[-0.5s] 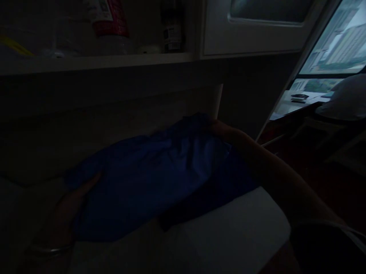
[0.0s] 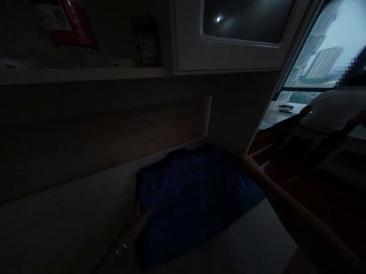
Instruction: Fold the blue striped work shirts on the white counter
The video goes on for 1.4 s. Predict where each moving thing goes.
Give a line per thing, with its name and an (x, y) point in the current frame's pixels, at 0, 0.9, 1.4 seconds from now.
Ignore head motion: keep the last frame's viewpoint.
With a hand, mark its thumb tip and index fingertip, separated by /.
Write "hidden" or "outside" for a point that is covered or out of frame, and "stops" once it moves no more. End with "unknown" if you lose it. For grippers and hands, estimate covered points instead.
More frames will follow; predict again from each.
left hand: (152, 202)/(147, 195) (163, 187)/(160, 178) (170, 229)/(168, 211)
right hand: (232, 156)/(232, 150) (209, 163)/(209, 158) (205, 188)/(201, 178)

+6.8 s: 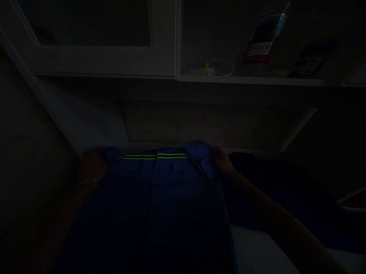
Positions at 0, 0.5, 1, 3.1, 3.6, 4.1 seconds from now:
blue work shirt with thin yellow stripes: (153, 207) (149, 205) (164, 189) (349, 168) stops
navy work shirt with wide reflective stripe: (280, 198) (280, 198) (280, 198) (264, 191) (273, 195) (285, 226)
left hand: (105, 155)/(104, 153) (140, 169)/(141, 166) unknown
right hand: (213, 151)/(209, 152) (182, 179)/(183, 170) (208, 174)/(207, 169) (317, 190)/(310, 190) (363, 219)/(349, 219) outside

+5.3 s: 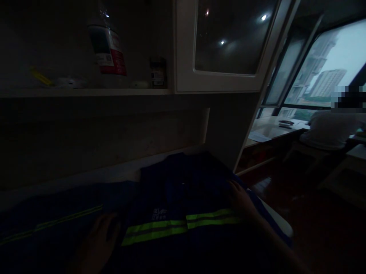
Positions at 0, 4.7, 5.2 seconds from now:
navy work shirt with wide reflective stripe: (186, 240) (85, 201) (85, 201)
navy work shirt with wide reflective stripe: (177, 166) (181, 189) (188, 187)
right hand: (227, 190)/(227, 181) (216, 165)/(216, 167) (229, 169)/(225, 167)

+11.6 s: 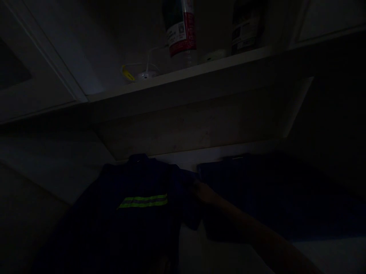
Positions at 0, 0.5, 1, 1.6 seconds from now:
navy work shirt with wide reflective stripe: (134, 221) (160, 195) stops
dark blue work shirt: (269, 198) (269, 198) (253, 198) (255, 201)
right hand: (193, 187)/(194, 187) (240, 173)/(239, 170) (306, 173)/(304, 174) (313, 173)/(309, 174)

